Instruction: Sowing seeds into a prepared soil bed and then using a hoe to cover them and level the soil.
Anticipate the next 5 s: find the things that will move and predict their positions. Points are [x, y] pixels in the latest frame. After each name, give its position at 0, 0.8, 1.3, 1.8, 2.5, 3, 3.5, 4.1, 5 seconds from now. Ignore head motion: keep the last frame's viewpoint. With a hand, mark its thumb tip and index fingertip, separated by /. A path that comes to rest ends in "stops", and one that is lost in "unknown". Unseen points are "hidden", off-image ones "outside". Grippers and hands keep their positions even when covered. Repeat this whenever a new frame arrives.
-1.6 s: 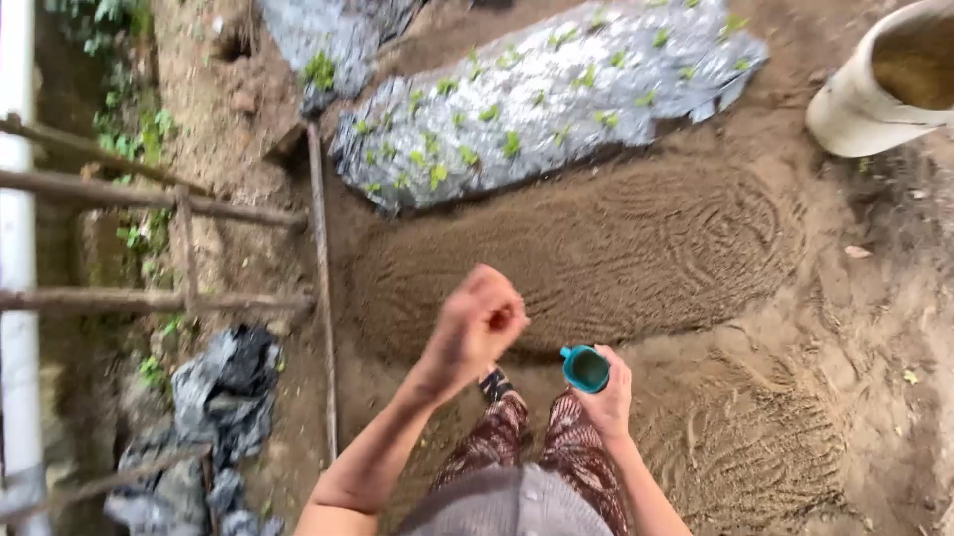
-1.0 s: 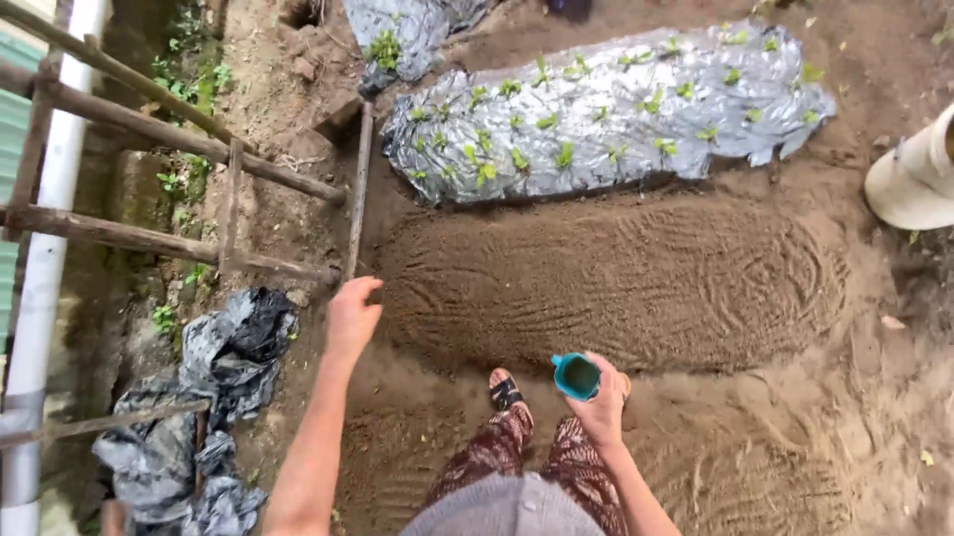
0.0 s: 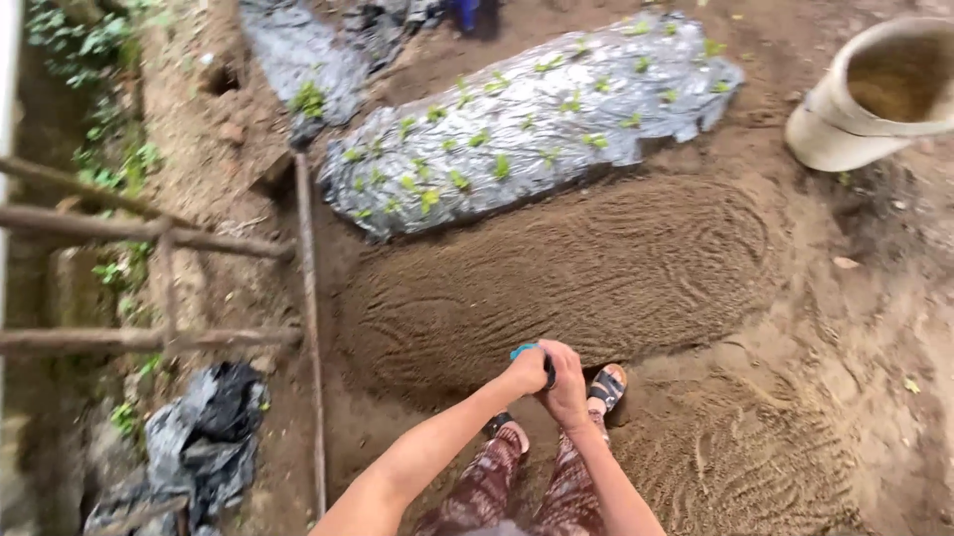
small teal plastic cup: [534, 362] [779, 340] [766, 328] [672, 320] [561, 338] [547, 357] [518, 356] [461, 362] [494, 403]
left hand: [550, 371]/[548, 374] outside [828, 178]/[839, 179] [623, 279]/[634, 281] [558, 306]/[553, 295] [436, 244]/[437, 248] [300, 283]/[305, 280] [493, 389]/[495, 393] [478, 376]/[477, 382]
right hand: [529, 383]/[542, 344] [751, 341]/[801, 330] [739, 333]/[787, 319] [650, 331]/[685, 305] [546, 351]/[562, 318] [535, 367]/[555, 338] [507, 370]/[526, 337] [477, 387]/[462, 360] [494, 408]/[497, 382]

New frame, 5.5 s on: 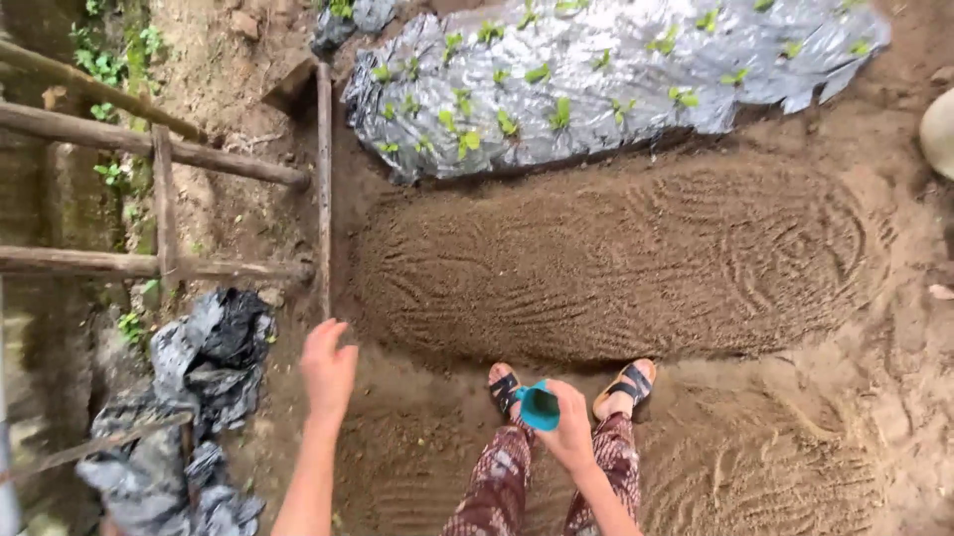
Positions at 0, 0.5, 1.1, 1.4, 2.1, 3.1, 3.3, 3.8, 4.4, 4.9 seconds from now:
small teal plastic cup: [541, 408] [546, 375] [571, 359] [631, 342] [825, 386] [905, 392] [820, 370] [725, 372] [645, 384] [580, 372]
left hand: [340, 346]/[343, 331] [397, 241]/[398, 241] [576, 385]/[575, 377] [646, 371]/[643, 372] outside [834, 398]/[848, 401] [738, 390]/[738, 393] [882, 341]/[883, 352] [490, 256]/[500, 229] [387, 311]/[393, 305]
right hand: [525, 415]/[546, 384] [529, 389]/[551, 359] [582, 386]/[578, 351] [617, 363]/[640, 336] [794, 385]/[856, 372] [888, 389]/[900, 379] [805, 386]/[840, 367] [699, 381]/[747, 357] [626, 385]/[662, 358] [565, 382]/[595, 350]

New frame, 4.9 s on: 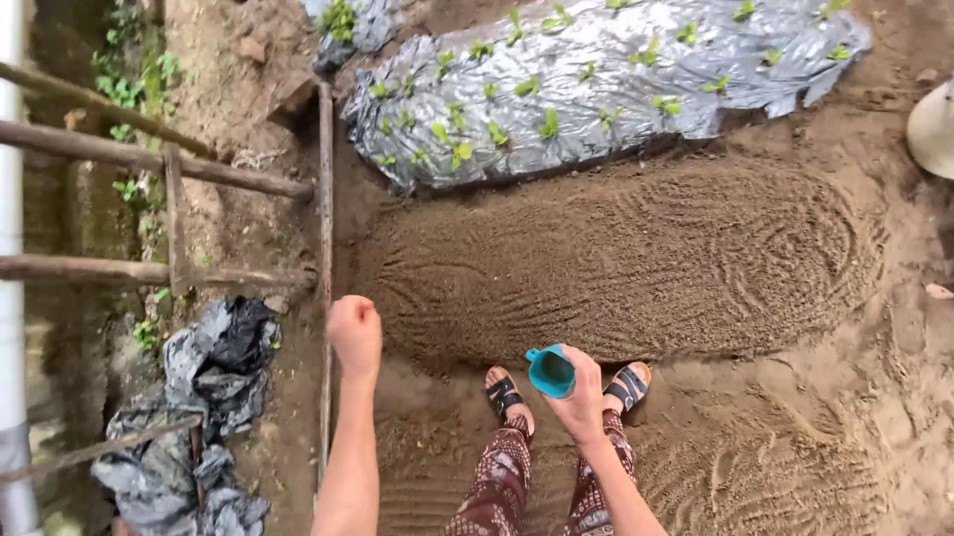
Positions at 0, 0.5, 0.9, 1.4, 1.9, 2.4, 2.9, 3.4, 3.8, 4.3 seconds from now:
small teal plastic cup: [552, 372] [530, 372] [638, 392] [769, 407] [849, 390] [723, 345] [665, 368] [610, 375] [583, 375] [545, 376]
left hand: [371, 315]/[376, 310] [541, 396]/[541, 399] [644, 399]/[648, 398] [933, 333]/[931, 342] outside [717, 367]/[719, 368] [657, 298]/[653, 298] [477, 273]/[475, 286] [308, 305]/[304, 323] [333, 340]/[347, 336]
right hand: [538, 382]/[565, 350] [547, 407]/[532, 367] [621, 394]/[627, 378] [739, 399]/[799, 392] [811, 385]/[880, 380] [715, 374]/[739, 339] [645, 378]/[684, 351] [594, 384]/[625, 355] [566, 385]/[598, 353] [533, 389]/[558, 357]

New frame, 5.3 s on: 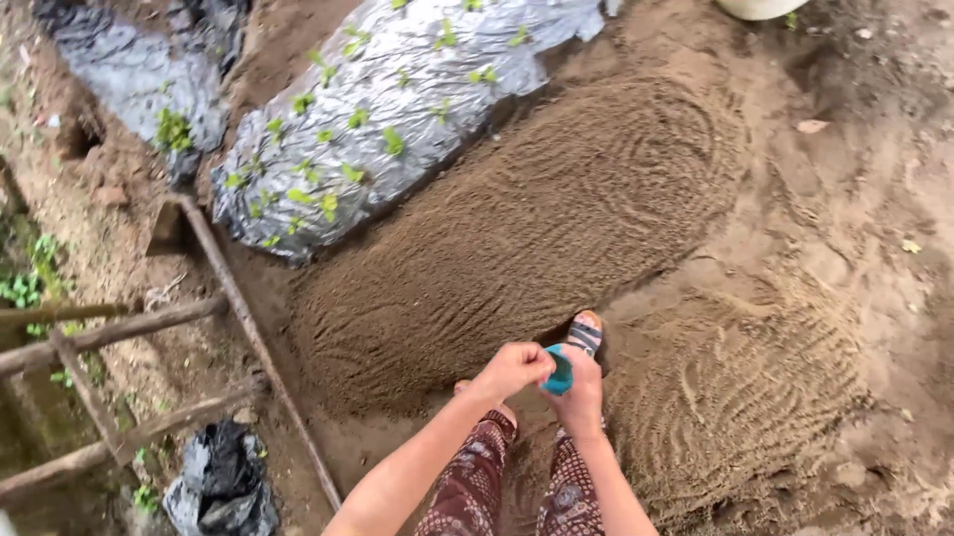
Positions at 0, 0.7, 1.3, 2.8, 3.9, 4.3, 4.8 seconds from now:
small teal plastic cup: [558, 369] [667, 343] [702, 319] [687, 311] [593, 361] [551, 378] [498, 404]
left hand: [548, 371]/[544, 377] [841, 182]/[868, 159] [896, 102]/[887, 118] [718, 325]/[711, 323] [578, 223]/[587, 213] [487, 275]/[489, 260] [382, 354]/[382, 362]
right hand: [540, 372]/[543, 365] [645, 347]/[690, 324] [675, 328]/[729, 305] [667, 321]/[697, 299] [578, 374]/[610, 341] [544, 387]/[567, 353] [490, 421]/[505, 390]

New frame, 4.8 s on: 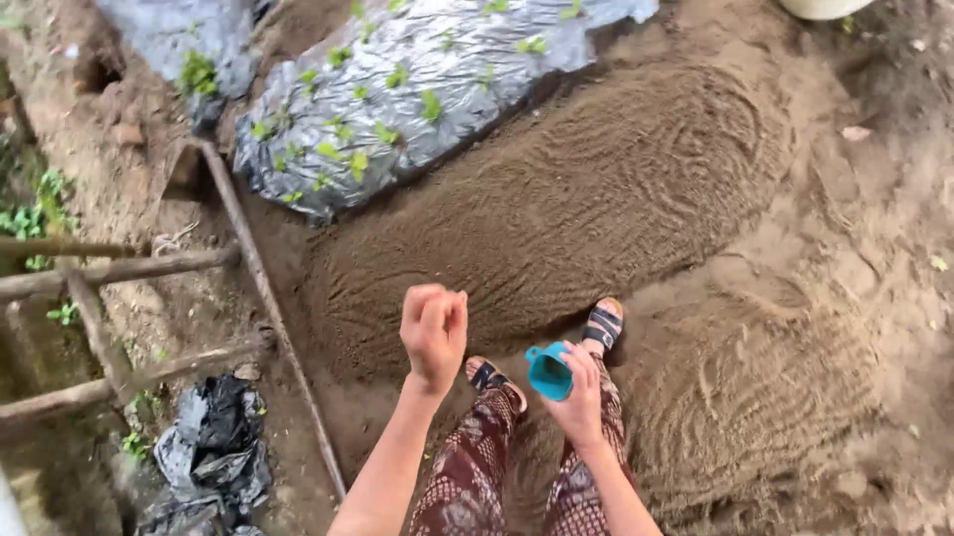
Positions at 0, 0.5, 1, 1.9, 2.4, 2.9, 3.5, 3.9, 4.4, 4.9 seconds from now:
small teal plastic cup: [550, 372] [488, 379] [460, 380] [459, 385] [448, 380] [430, 384] [473, 394] [466, 402] [462, 416] [446, 391]
left hand: [460, 297]/[462, 304] [485, 389]/[488, 396] [453, 381]/[451, 374] [258, 340]/[253, 334] [247, 380]/[243, 384] [445, 396]/[446, 399] [430, 429]/[424, 433] [495, 407]/[493, 402] [405, 371]/[408, 366] [426, 401]/[422, 373]
right hand: [537, 389]/[561, 357] [486, 401]/[491, 363] [462, 393]/[458, 359] [452, 394]/[462, 358] [442, 395]/[448, 358] [443, 402]/[424, 372] [477, 408]/[481, 375] [468, 424]/[476, 389] [456, 427]/[462, 394] [441, 414]/[448, 370]

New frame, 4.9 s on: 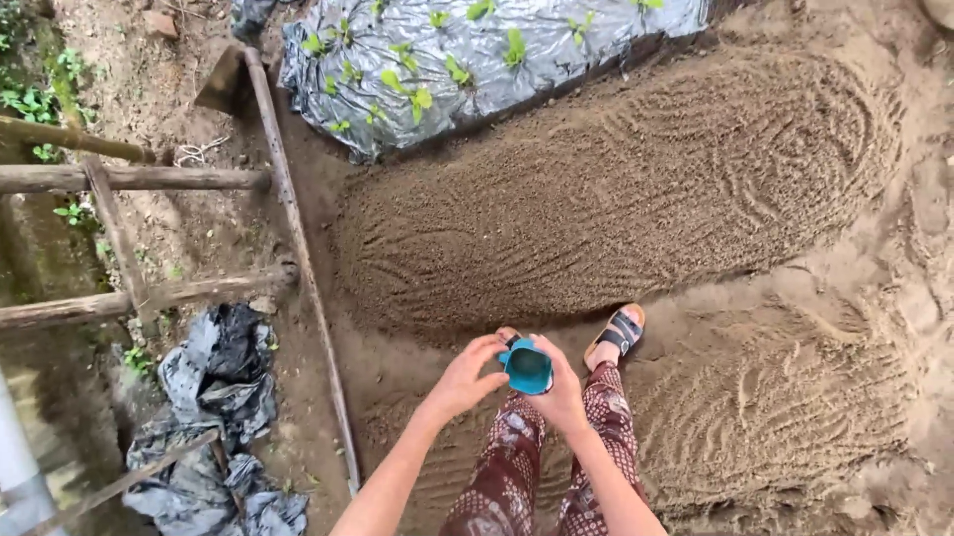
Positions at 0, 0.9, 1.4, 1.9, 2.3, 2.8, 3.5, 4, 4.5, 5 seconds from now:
small teal plastic cup: [528, 368] [740, 270] [914, 306] outside outside [891, 278] [709, 286] [610, 303] [533, 332] [547, 321]
left hand: [509, 377]/[505, 346] [732, 291]/[741, 289] outside outside outside [810, 178]/[826, 181] [471, 266]/[477, 263] [434, 307]/[442, 282] [543, 340]/[543, 341] [337, 304]/[332, 307]
right hand: [517, 391]/[534, 346] [735, 288]/[749, 264] [875, 309]/outside [911, 308]/outside [913, 295]/outside [852, 285]/[932, 258] [700, 304]/[733, 265] [601, 318]/[622, 276] [557, 349]/[526, 314] [547, 338]/[553, 297]

